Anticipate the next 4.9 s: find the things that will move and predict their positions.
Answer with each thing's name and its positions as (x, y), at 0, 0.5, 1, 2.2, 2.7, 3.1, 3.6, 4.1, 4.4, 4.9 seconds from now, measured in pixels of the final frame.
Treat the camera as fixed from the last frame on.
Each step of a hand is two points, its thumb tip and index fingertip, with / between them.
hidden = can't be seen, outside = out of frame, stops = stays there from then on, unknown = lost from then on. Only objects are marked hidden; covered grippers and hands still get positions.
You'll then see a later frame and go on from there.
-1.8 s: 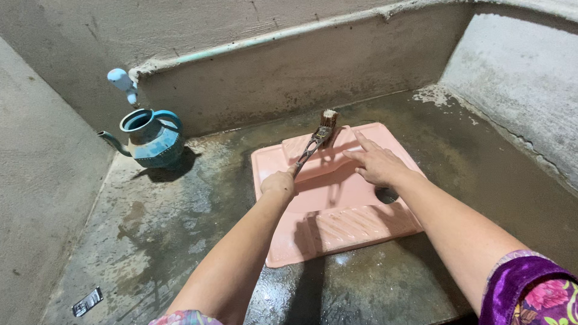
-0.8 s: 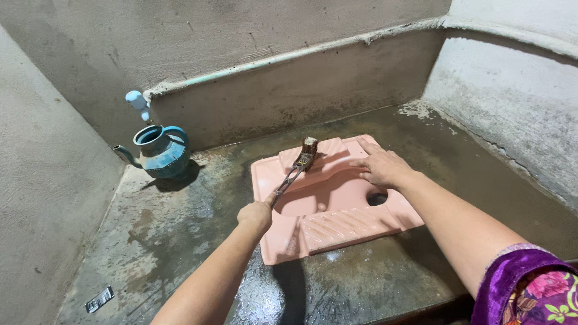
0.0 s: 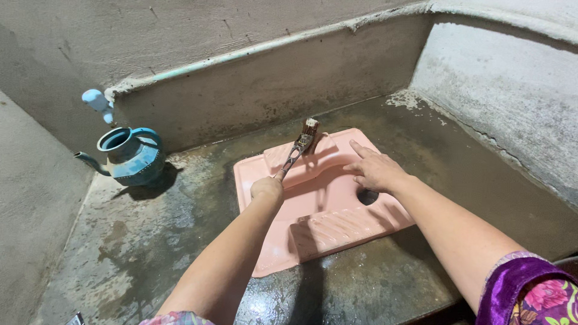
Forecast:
long-handled toilet brush: (295, 153) (297, 152) (284, 166) (290, 153) (286, 161) (279, 170) (284, 159) (284, 155) (278, 162) (259, 174)
left hand: (271, 191)/(281, 170) (269, 195)/(280, 169) (248, 210)/(263, 187) (265, 195)/(275, 170) (258, 206)/(269, 180) (248, 214)/(260, 189) (258, 204)/(269, 178) (258, 191)/(266, 174) (245, 205)/(256, 182) (229, 224)/(242, 196)

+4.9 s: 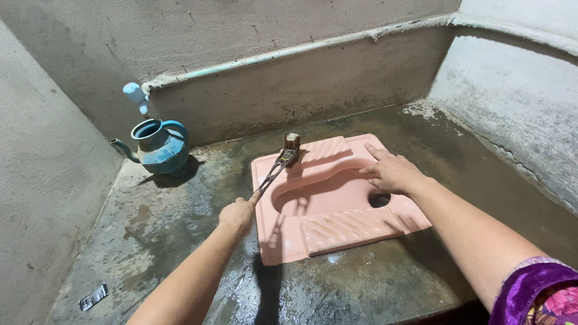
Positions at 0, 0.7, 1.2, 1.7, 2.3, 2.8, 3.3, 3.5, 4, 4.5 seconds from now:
long-handled toilet brush: (275, 170) (290, 153) (287, 161) (275, 173) (282, 164) (288, 157) (281, 167) (276, 171) (274, 175) (283, 165)
left hand: (244, 214)/(258, 190) (274, 181)/(273, 175) (262, 200)/(272, 181) (245, 216)/(258, 192) (257, 201)/(268, 182) (265, 196)/(274, 175) (253, 209)/(266, 185) (248, 214)/(261, 190) (246, 218)/(259, 193) (260, 204)/(271, 182)

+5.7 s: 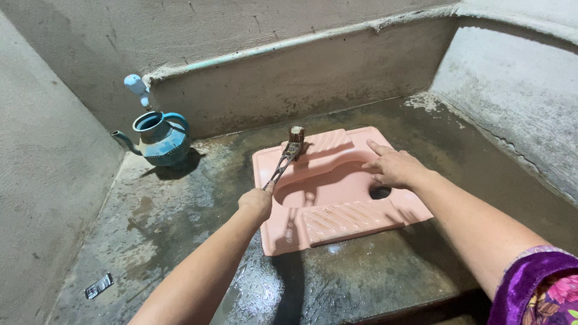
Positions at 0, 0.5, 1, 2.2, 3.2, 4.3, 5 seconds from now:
long-handled toilet brush: (284, 162) (289, 159) (295, 151) (287, 160) (295, 152) (291, 156) (317, 150)
left hand: (261, 206)/(271, 181) (269, 201)/(278, 178) (276, 193)/(285, 169) (267, 205)/(276, 178) (277, 197)/(285, 171) (301, 196)/(287, 171) (301, 184)/(297, 167)
right hand: (376, 180)/(364, 167) (380, 179)/(367, 167) (376, 182)/(366, 170) (375, 182)/(363, 168) (374, 185)/(363, 173) (321, 176)/(324, 173) (345, 177)/(341, 162)

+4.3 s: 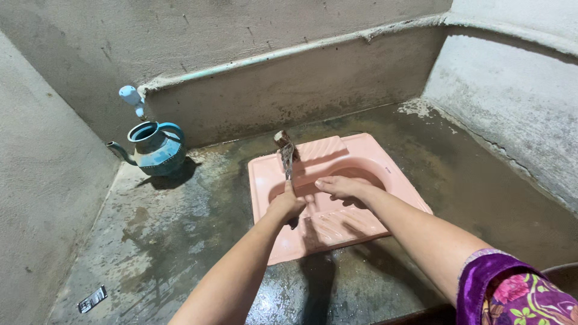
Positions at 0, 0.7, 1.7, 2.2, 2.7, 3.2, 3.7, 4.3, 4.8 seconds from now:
long-handled toilet brush: (287, 164) (313, 158) (302, 161) (333, 151) (330, 151) (324, 153) (339, 149) (329, 153) (311, 157)
left hand: (298, 204)/(284, 179) (298, 192)/(294, 176) (269, 191)/(269, 170) (267, 194)/(267, 173) (270, 199)/(271, 178) (265, 202)/(268, 181) (264, 203)/(267, 185) (262, 204)/(265, 185) (258, 206)/(261, 188)
right hand: (318, 184)/(321, 181) (342, 185)/(337, 170) (332, 188)/(327, 173) (350, 182)/(350, 167) (351, 179)/(349, 166) (352, 176)/(346, 163) (357, 177)/(350, 162) (351, 182)/(346, 167) (340, 185)/(336, 170)

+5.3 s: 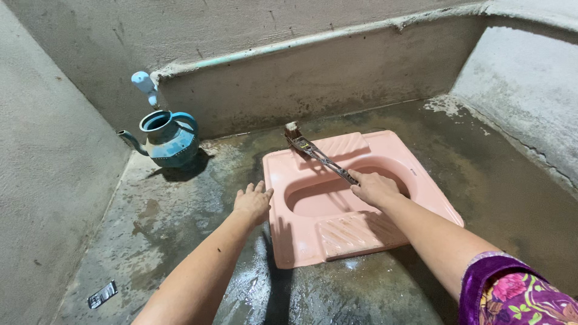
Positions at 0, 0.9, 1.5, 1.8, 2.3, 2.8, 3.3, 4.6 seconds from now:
long-handled toilet brush: (319, 155) (319, 158) (321, 157) (321, 157) (320, 155) (322, 153) (318, 155) (298, 173)
left hand: (268, 207)/(272, 188) (255, 215)/(263, 195) (255, 210)/(265, 191) unknown
right hand: (354, 188)/(350, 171) (356, 193)/(351, 175) (361, 192)/(355, 173) (357, 190)/(350, 172) (360, 188)/(352, 168) (360, 183)/(352, 166) (354, 188)/(344, 169) (321, 212)/(314, 190)

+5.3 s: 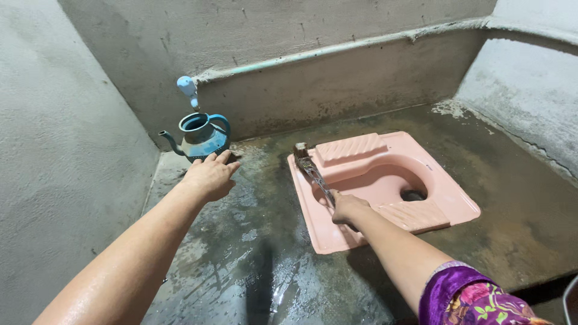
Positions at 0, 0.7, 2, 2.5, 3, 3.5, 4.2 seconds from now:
long-handled toilet brush: (316, 177) (317, 186) (305, 170) (309, 175) (306, 163) (305, 157) (324, 170)
left hand: (231, 186)/(237, 164) (231, 195)/(239, 174) (227, 192)/(234, 172) (232, 193)/(240, 174) (234, 195)/(242, 177) stops
right hand: (336, 212)/(336, 189) (342, 215)/(328, 197) (339, 205)/(322, 186) (346, 206)/(324, 185) (336, 192)/(319, 174) (323, 197)/(321, 169) (349, 207)/(340, 184)

